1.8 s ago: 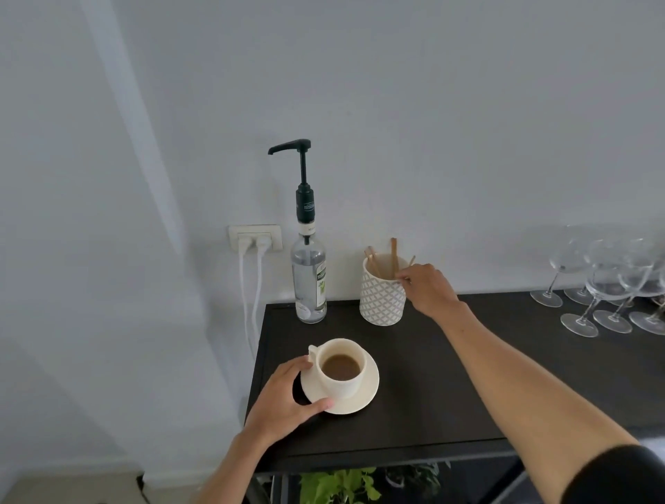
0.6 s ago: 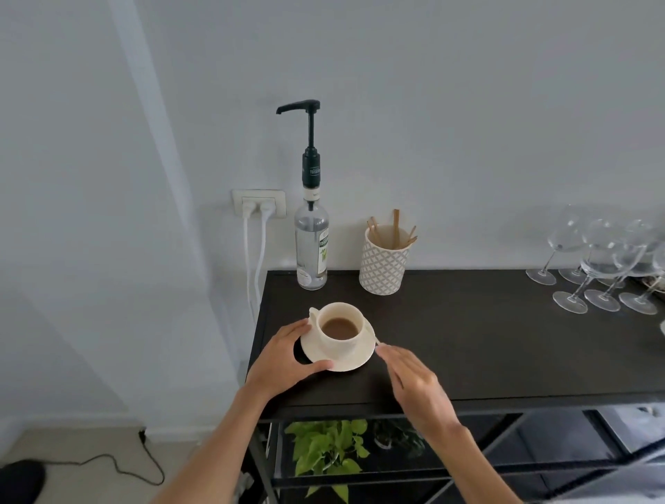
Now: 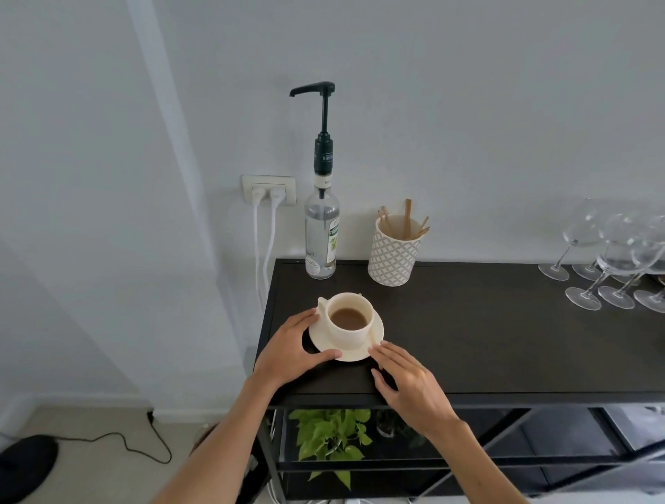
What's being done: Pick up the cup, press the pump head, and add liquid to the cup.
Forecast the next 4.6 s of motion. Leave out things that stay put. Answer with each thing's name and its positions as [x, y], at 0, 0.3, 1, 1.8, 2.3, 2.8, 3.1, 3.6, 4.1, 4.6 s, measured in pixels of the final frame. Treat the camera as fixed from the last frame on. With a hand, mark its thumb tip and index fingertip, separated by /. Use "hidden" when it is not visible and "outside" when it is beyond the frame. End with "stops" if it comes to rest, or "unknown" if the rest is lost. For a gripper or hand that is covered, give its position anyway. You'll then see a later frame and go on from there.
white coffee cup: [348, 320] [348, 320] [350, 314] [317, 259] [298, 216] [289, 188] [286, 168] [290, 134] [290, 125] [287, 127]
thin wooden stirrer: [370, 331] [368, 318] stops
left hand: [341, 351]/[318, 312] [339, 343]/[320, 311] [346, 338]/[333, 304] [320, 278]/[297, 244] [310, 233]/[282, 200] [311, 200]/[275, 170] [308, 184]/[271, 149] [312, 147]/[274, 118] [314, 133]/[275, 109] [315, 134]/[273, 112]
right hand: [374, 376]/[369, 349] [372, 345]/[383, 306] [362, 333]/[363, 293] [331, 277]/[335, 244] [317, 225]/[319, 201] [322, 174]/[307, 169] [330, 124]/[319, 114] [325, 91]/[318, 73] [317, 97]/[316, 81] [320, 110]/[317, 86]

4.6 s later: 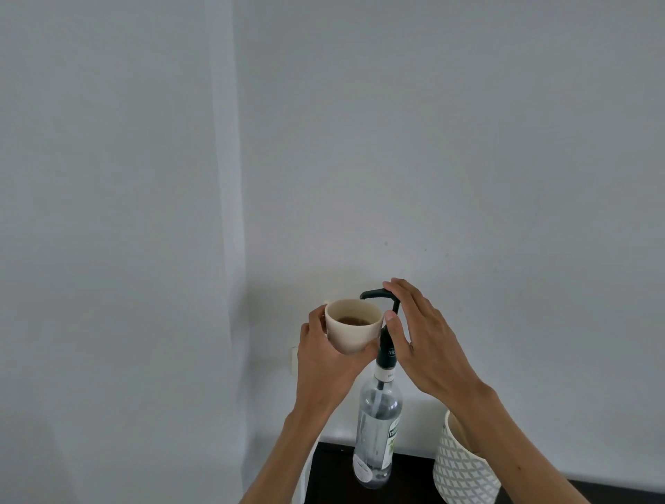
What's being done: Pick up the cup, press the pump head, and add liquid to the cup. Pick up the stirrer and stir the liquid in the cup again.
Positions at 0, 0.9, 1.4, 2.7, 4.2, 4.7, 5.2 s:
white coffee cup: [352, 324] [351, 327] [355, 332] [387, 480] outside stops
left hand: [386, 342]/[338, 304] [381, 346]/[334, 307] [383, 355]/[338, 309] outside/[374, 441] outside stops
right hand: [390, 312]/[386, 283] [399, 304]/[388, 279] [391, 302]/[387, 271] outside/[408, 456] outside outside outside

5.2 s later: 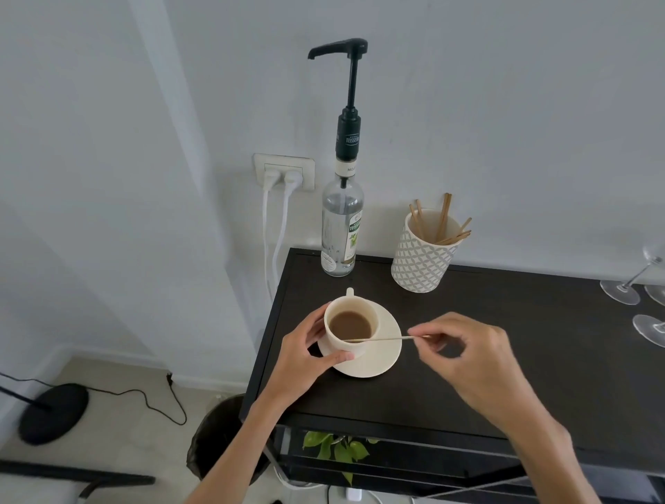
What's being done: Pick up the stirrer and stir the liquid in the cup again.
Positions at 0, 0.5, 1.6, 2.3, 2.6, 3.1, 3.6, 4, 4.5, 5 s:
thin wooden stirrer: [390, 339] [381, 315] [366, 298] [366, 309] [379, 313] [365, 299] [387, 297] [438, 313] [430, 318] [406, 293]
left hand: [353, 354]/[335, 305] [353, 354]/[333, 306] [352, 352]/[335, 305] [352, 352]/[334, 303] [352, 353]/[336, 304] [353, 353]/[336, 304] [352, 353]/[337, 305] [353, 352]/[336, 305] [354, 354]/[337, 307] [306, 361]/[289, 326]
right hand: [419, 346]/[411, 334] [389, 301]/[379, 301] [375, 293]/[359, 289] [379, 306]/[365, 302] [392, 306]/[383, 300] [372, 294]/[355, 289] [407, 283]/[396, 278] [471, 307]/[466, 299] [449, 326]/[447, 315] [429, 299]/[431, 284]

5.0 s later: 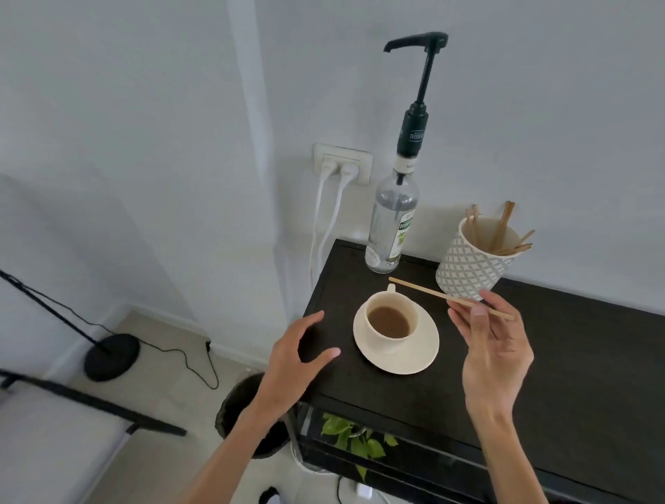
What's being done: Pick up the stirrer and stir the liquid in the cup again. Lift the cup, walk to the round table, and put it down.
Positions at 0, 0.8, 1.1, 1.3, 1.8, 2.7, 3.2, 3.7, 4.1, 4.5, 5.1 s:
white coffee cup: [391, 320] [391, 320] [391, 320] [391, 320] [391, 320] [391, 320] [391, 319] [374, 310] [311, 324] [201, 389] outside
white saucer: [397, 335] [397, 335] [397, 335] [397, 335] [397, 335] [394, 335] [393, 333] [377, 325] [319, 339] [217, 400] outside
thin wooden stirrer: [451, 298] [268, 288] hidden hidden hidden hidden hidden hidden hidden hidden hidden
left hand: [338, 350]/[326, 314] [276, 388]/[278, 374] [273, 388]/[276, 376] [274, 387]/[276, 374] [286, 339]/[289, 330] [359, 317]/[354, 313] [362, 324]/[356, 316] [340, 323]/[335, 314] [278, 344]/[274, 336] [166, 418]/[162, 406] outside
right hand: [475, 308]/[479, 293] [281, 279]/[273, 272] [252, 308]/[248, 291] [267, 307]/[261, 291] [363, 279]/[354, 265] [437, 347]/[428, 342] [434, 352]/[428, 338] [417, 336]/[415, 322] [360, 338]/[357, 320] [267, 382]/[265, 361] outside

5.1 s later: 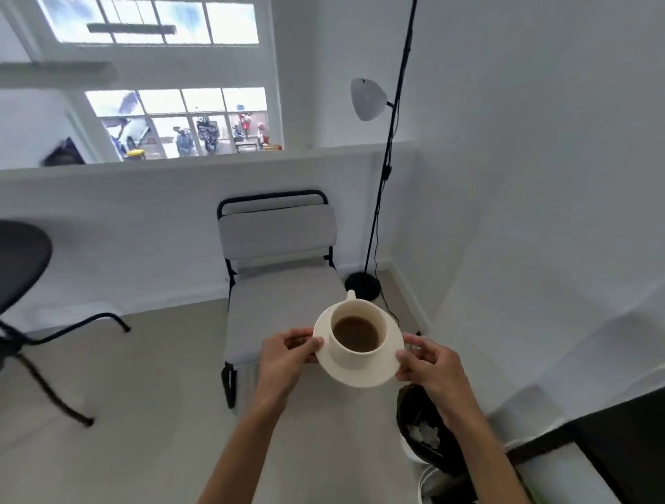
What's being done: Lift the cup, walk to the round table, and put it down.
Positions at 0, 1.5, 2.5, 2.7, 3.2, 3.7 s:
white coffee cup: [356, 331] outside outside outside outside outside
white saucer: [359, 345] [11, 340] outside outside outside outside
left hand: [319, 341]/[319, 333] outside outside outside outside outside
right hand: [397, 354]/[397, 338] [50, 307]/[37, 299] outside outside outside outside

